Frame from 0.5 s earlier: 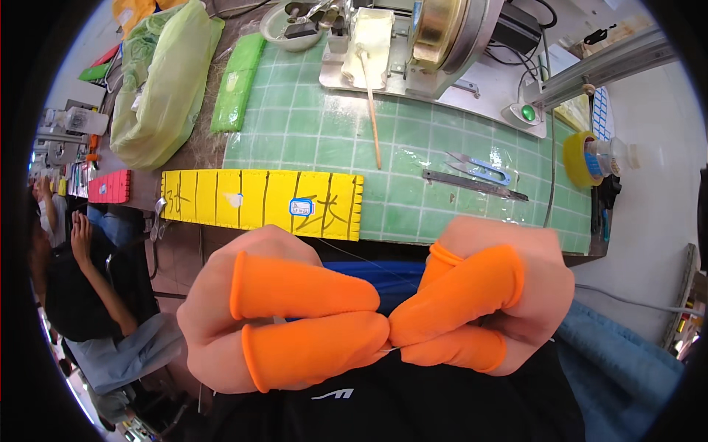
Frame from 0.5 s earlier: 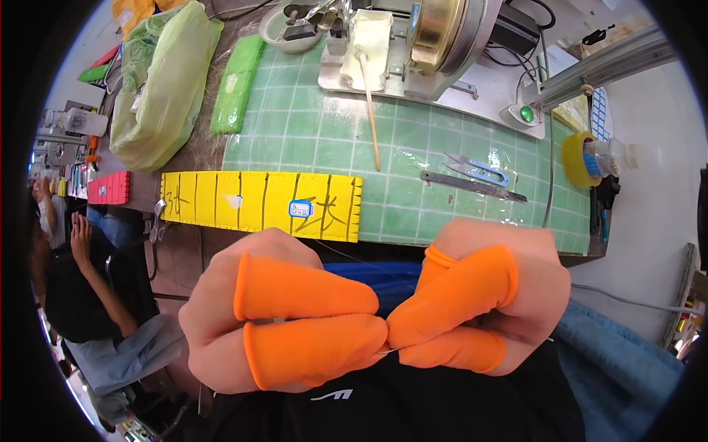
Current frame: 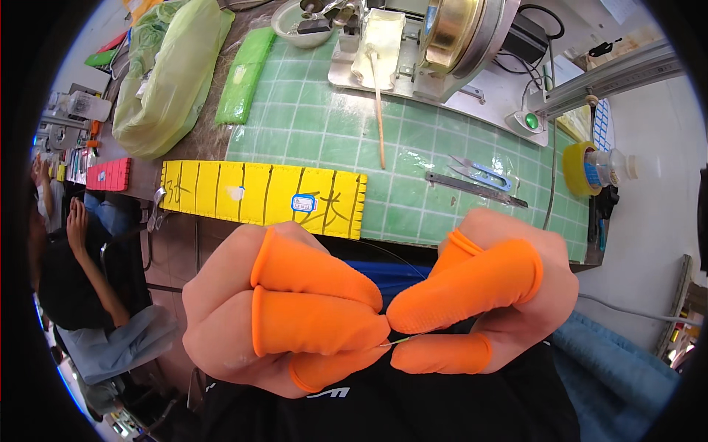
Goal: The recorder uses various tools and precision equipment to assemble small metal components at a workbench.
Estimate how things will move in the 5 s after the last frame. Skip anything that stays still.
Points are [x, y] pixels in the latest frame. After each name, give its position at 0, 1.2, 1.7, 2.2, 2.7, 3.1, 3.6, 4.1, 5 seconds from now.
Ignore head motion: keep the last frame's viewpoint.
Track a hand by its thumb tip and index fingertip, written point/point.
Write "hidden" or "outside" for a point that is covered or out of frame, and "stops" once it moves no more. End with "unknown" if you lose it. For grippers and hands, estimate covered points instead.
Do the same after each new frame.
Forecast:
thin metal wire: [395, 341] [306, 286] hidden hidden hidden hidden hidden hidden hidden
left hand: [367, 334]/[362, 319] [268, 288]/[240, 259] [98, 388]/[95, 389] [78, 290]/[63, 277] [213, 274]/[209, 262] [247, 263]/[251, 251] [263, 238]/[260, 221] [271, 234]/[267, 224] [174, 50]/[189, 12]
right hand: [387, 362]/[398, 304] [360, 293]/[389, 287] [403, 310]/[364, 259] [416, 407]/[335, 340] [399, 420]/[318, 338] [359, 246]/[336, 194] [362, 244]/[340, 194] [360, 244]/[340, 195] [398, 198]/[386, 151]

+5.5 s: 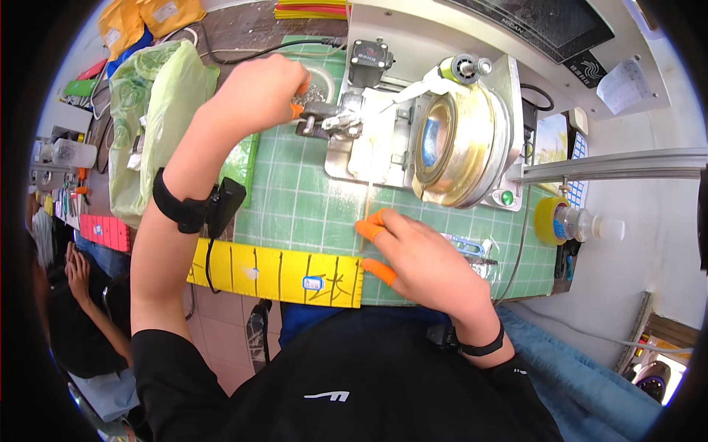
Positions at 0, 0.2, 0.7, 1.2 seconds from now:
left hand: [284, 102]/[290, 90] [287, 104]/[290, 96] [296, 86]/[298, 79] [282, 75]/[291, 68]

